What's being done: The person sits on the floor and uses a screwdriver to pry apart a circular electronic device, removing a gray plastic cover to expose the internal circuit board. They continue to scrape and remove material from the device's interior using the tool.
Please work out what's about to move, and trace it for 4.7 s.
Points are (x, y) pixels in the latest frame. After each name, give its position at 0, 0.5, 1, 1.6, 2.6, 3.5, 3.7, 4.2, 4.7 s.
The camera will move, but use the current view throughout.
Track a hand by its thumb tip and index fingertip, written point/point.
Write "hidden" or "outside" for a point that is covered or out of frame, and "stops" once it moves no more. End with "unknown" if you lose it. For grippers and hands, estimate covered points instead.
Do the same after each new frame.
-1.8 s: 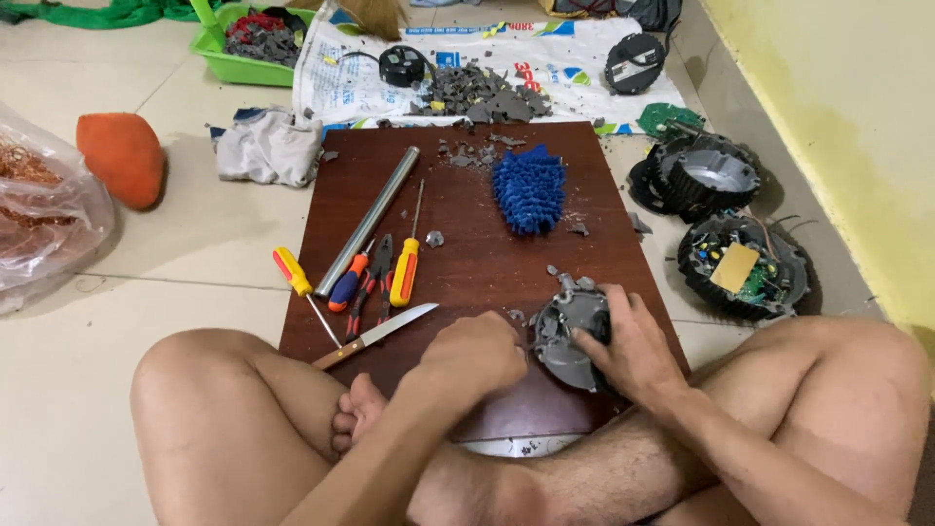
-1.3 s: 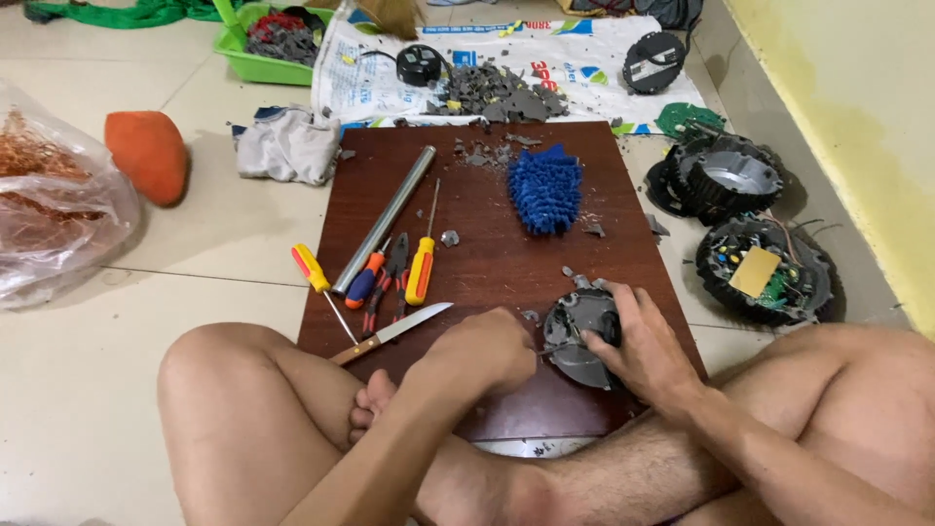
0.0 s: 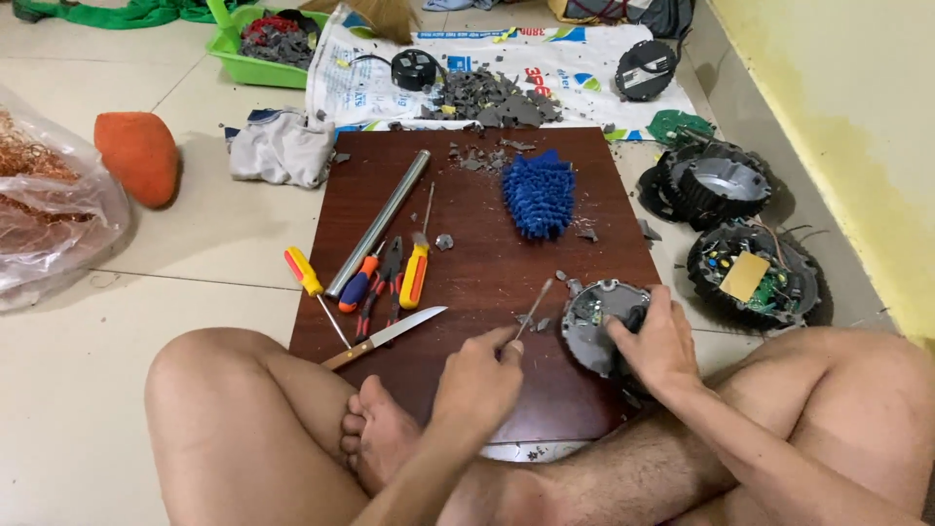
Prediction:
round gray electronic device with black cable: (608, 329) (610, 324) (616, 320) (604, 334) (604, 356) (613, 327) (614, 319) stops
long screwdriver with dark blue handle: (519, 335) (550, 350) (568, 358) hidden (539, 359) (548, 364) (560, 361) (594, 362) (617, 352)
left hand: (510, 350)/(515, 334) (541, 361)/(551, 355) (560, 374)/(567, 363) (557, 373)/(548, 381) (528, 382)/(529, 380) (538, 378)/(545, 369) (549, 379)/(560, 361) (582, 381)/(595, 370) (612, 381)/(621, 378)
right hand: (612, 324)/(647, 304) (611, 320)/(637, 279) (618, 316)/(653, 287) (600, 331)/(617, 291) (600, 346)/(624, 305) (621, 328)/(630, 311) (618, 331)/(647, 304) (623, 334)/(641, 311) (622, 330)/(638, 304)

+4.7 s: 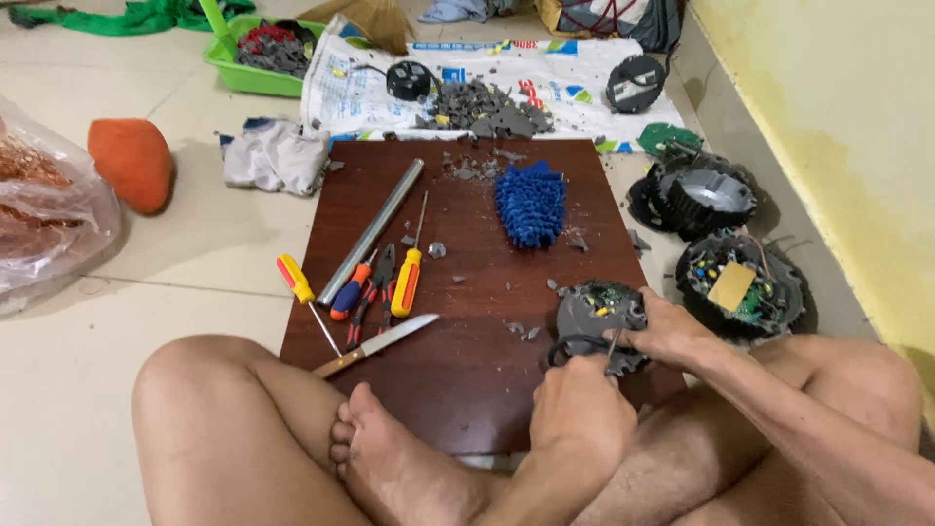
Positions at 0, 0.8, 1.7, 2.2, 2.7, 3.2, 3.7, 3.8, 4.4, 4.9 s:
round gray electronic device with black cable: (602, 326) (627, 345) (638, 350) (638, 346) (620, 348) (615, 344) (617, 341) (615, 339) (612, 342) (621, 347)
long screwdriver with dark blue handle: (608, 361) (584, 381) (648, 414) (617, 412) (588, 384) (605, 399) (582, 385) (575, 387) (571, 389) (579, 402)
left hand: (603, 390)/(611, 387) (574, 401)/(593, 389) (639, 461)/(643, 421) (602, 438)/(614, 424) (579, 396)/(591, 394) (593, 433)/(600, 401) (570, 415)/(578, 385) (560, 417)/(571, 389) (553, 431)/(563, 399) (561, 438)/(574, 406)
right hand: (613, 338)/(629, 312) (602, 302)/(601, 290) (630, 295)/(642, 293) (659, 280)/(671, 300) (633, 283)/(646, 303) (635, 288)/(637, 299) (644, 295)/(658, 294) (636, 321)/(649, 306) (641, 329)/(654, 326) (660, 355)/(678, 350)

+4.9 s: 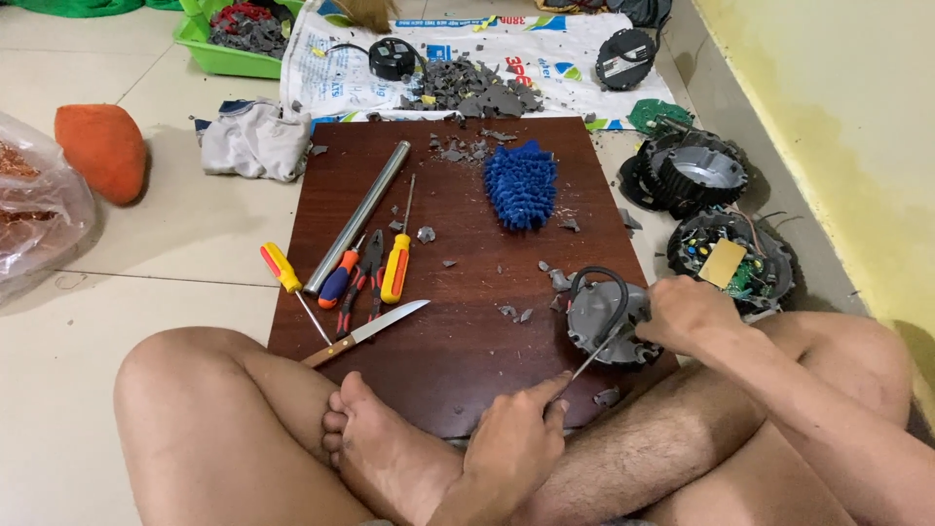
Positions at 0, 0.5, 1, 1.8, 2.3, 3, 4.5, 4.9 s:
round gray electronic device with black cable: (614, 323) (631, 335) (589, 302) (580, 307) (588, 299) (565, 304) (577, 307) (589, 313)
left hand: (554, 414)/(566, 383) (558, 417)/(572, 385) (541, 407)/(546, 387) (542, 395)/(538, 389) (554, 364)/(562, 374) (584, 386)/(565, 373) (574, 391)/(562, 392) (592, 388)/(580, 393)
right hand: (652, 330)/(670, 325) (647, 265)/(655, 283) (619, 274)/(627, 284) (582, 285)/(605, 269) (605, 270)/(620, 274) (570, 298)/(574, 273) (563, 283)/(589, 277) (585, 283)/(606, 296)

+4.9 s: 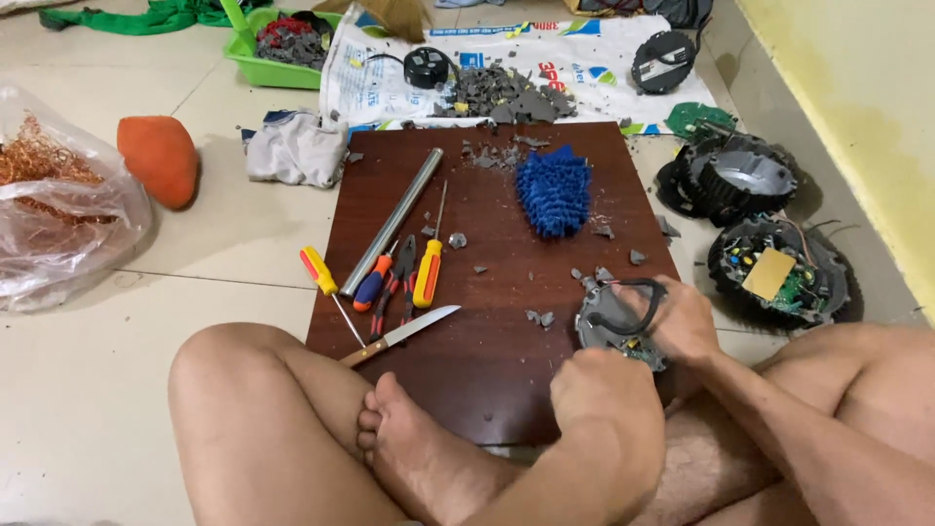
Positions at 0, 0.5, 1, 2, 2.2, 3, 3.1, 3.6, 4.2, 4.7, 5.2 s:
round gray electronic device with black cable: (621, 326) (618, 324) (623, 322) (615, 324) (616, 318) (620, 319) (618, 320) (612, 321) (611, 328) (603, 336) (600, 339)
long screwdriver with dark blue handle: hidden (571, 380) (575, 379) hidden hidden (597, 379) (600, 385) hidden hidden (542, 368) (537, 376)
left hand: (625, 402)/(613, 406) (546, 432)/(547, 425) (556, 395)/(559, 387) (559, 368)/(565, 368) (594, 374)/(587, 370) (585, 412)/(571, 407) (591, 407)/(590, 406) (558, 387)/(562, 394) (535, 376)/(533, 381) (529, 371)/(522, 381) (558, 370)/(548, 378)
right hand: (617, 295)/(639, 309) (623, 289)/(636, 298) (625, 288)/(649, 299) (627, 295)/(644, 297) (619, 294)/(630, 285) (624, 287)/(645, 289) (625, 294)/(655, 284) (615, 292)/(631, 287) (610, 295)/(631, 299) (598, 308)/(614, 293) (591, 315)/(607, 292)

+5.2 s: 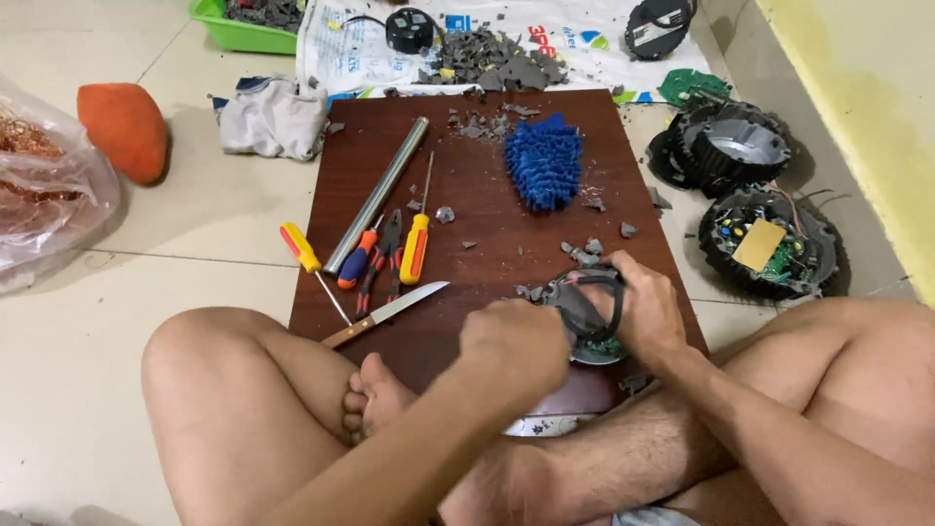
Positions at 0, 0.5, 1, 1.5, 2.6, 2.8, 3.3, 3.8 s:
round gray electronic device with black cable: (587, 317) (592, 319) (592, 317) (597, 312) (609, 297) (617, 304) (599, 309) (600, 314)
long screwdriver with dark blue handle: (522, 357) (516, 364) (544, 353) hidden (563, 349) (565, 354) (549, 343) (542, 323)
left hand: (543, 350)/(534, 358) (524, 363)/(496, 366) (529, 343)/(513, 345) (551, 353)/(538, 361) (551, 367)/(556, 366) (554, 373)/(562, 368) (535, 361)/(549, 355) (522, 331)/(514, 334)
right hand: (578, 293)/(594, 269) (585, 286)/(606, 272) (585, 285)/(605, 277) (588, 286)/(607, 271) (619, 281)/(628, 315) (628, 290)/(630, 312) (603, 289)/(639, 281) (587, 291)/(604, 286)

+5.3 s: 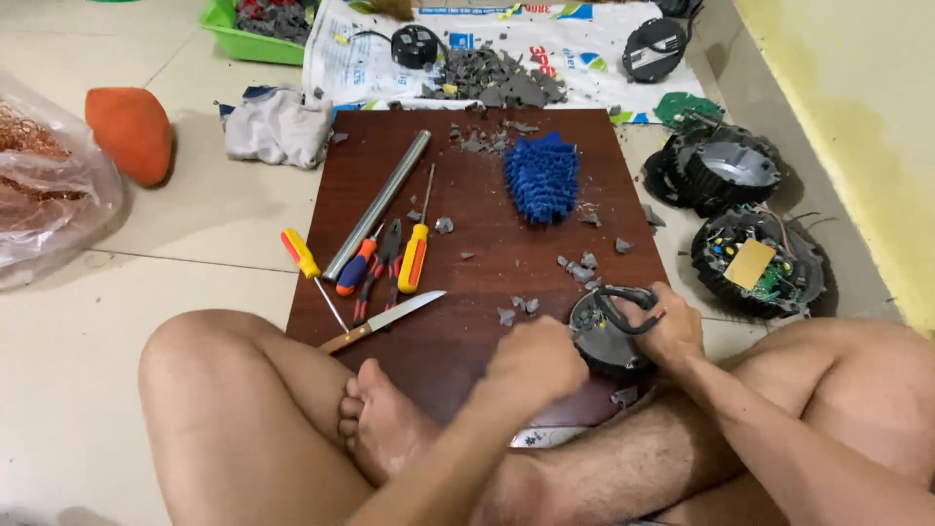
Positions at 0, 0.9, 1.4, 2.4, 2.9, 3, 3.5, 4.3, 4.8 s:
round gray electronic device with black cable: (614, 332) (609, 340) (603, 258) (618, 314) (601, 318) (601, 320) (599, 320) stops
long screwdriver with dark blue handle: hidden hidden (494, 335) (460, 295) (477, 306) stops
pliers with red and black handles: (383, 266) (383, 266) (383, 266) (383, 266) (383, 266) (383, 266) (388, 252) (525, 307) (564, 328)
knife with wooden handle: (381, 321) (381, 321) (381, 321) (381, 321) (381, 321) (385, 315) (417, 325) (403, 324) (403, 324)
left hand: (564, 351)/(554, 358) (563, 375)/(565, 370) (497, 352)/(497, 347) (468, 354)/(452, 306) (408, 322)/(397, 307) (393, 316)/(378, 302) (411, 285)/(378, 272) (497, 343)/(486, 329) (531, 342)/(520, 339)
right hand: (623, 304)/(640, 303) (612, 309)/(637, 321) (604, 259)/(629, 224) (609, 299)/(632, 292) (606, 313)/(621, 288) (603, 314)/(623, 289) (607, 315)/(625, 291) (606, 317)/(617, 279) (608, 320)/(620, 281)

